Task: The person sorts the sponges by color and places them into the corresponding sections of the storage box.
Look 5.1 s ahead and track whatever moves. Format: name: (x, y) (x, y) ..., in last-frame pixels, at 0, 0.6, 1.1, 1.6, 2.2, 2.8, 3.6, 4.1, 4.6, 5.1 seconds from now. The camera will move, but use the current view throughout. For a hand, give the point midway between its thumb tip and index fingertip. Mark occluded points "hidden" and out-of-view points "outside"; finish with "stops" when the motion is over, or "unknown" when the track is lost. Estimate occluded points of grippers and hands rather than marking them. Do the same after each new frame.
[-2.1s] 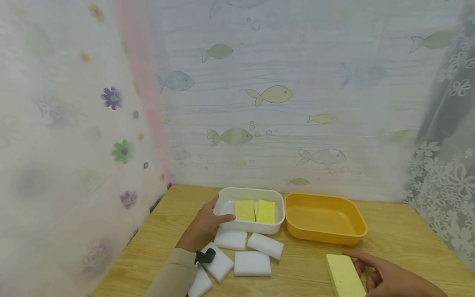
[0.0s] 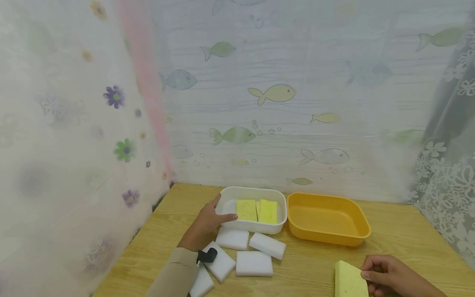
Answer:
pale yellow sponge: (351, 281) (346, 274) (348, 252) (328, 225) (309, 212) (291, 204) (276, 202) (265, 202) (255, 201) (250, 204)
right hand: (361, 275) (356, 259) (350, 230) (335, 219) (313, 206) (294, 202) (279, 203) (267, 199) (258, 198) (253, 201)

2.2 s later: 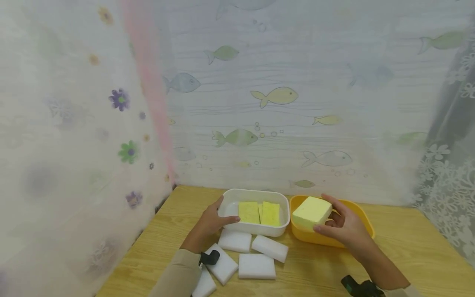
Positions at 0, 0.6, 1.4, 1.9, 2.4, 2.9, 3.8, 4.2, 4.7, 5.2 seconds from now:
pale yellow sponge: (312, 214) (293, 206) (278, 204) (268, 204) (258, 203) (252, 206) (251, 208) stops
right hand: (316, 208) (297, 204) (281, 204) (269, 201) (260, 200) (255, 203) (253, 208) stops

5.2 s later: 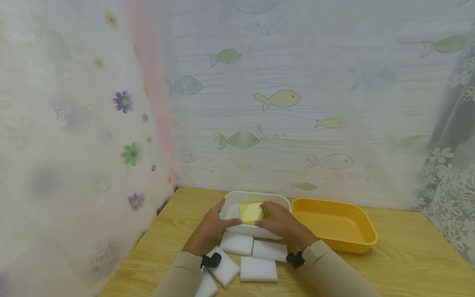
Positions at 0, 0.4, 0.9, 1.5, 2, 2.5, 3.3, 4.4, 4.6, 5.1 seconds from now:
left hand: (230, 208) (230, 208) (230, 209) (230, 208) (230, 208) (230, 208) (230, 208) (228, 207) (227, 207) (223, 198)
right hand: (255, 214) (256, 214) (262, 211) (261, 215) (267, 214) (297, 208) (346, 214) (349, 219) stops

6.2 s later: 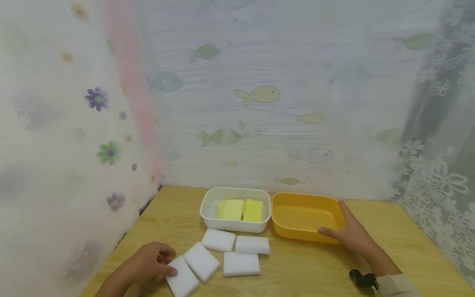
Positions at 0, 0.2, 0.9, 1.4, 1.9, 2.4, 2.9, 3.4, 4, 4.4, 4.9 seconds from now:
white sponge: (181, 277) (182, 277) (180, 277) (170, 265) (165, 260) (165, 257) (161, 264) (162, 263) (167, 253) (179, 233) (210, 219)
left hand: (174, 263) (174, 266) (170, 266) (159, 258) (155, 257) (152, 255) (149, 260) (148, 256) (151, 246) (161, 234) (191, 219)

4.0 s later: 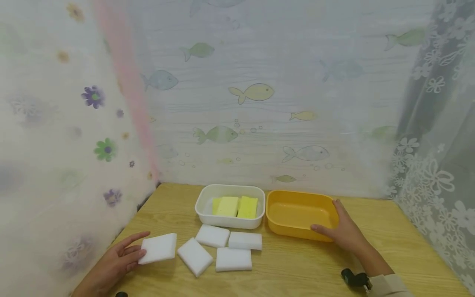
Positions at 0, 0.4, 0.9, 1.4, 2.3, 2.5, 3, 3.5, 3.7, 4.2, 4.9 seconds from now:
white sponge: (158, 248) (170, 229) (200, 214) (225, 208) (258, 206) (265, 204) (278, 200) (286, 203) (290, 207) (285, 213) (284, 217)
left hand: (146, 241) (157, 230) (186, 215) (211, 210) (242, 209) (250, 206) (264, 203) (275, 209) (279, 212) (276, 214) (272, 215)

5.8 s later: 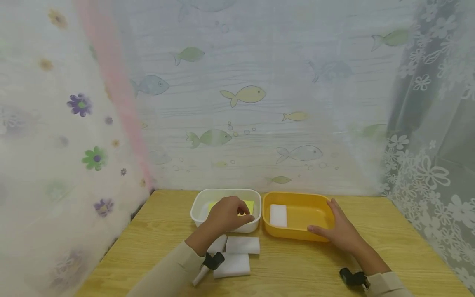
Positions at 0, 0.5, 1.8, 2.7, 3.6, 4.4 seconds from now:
white sponge: (243, 245) (243, 245) (237, 243) (236, 238) (241, 253) (253, 238)
left hand: (250, 218) (236, 230) (232, 247) (232, 249) (235, 247) (251, 229)

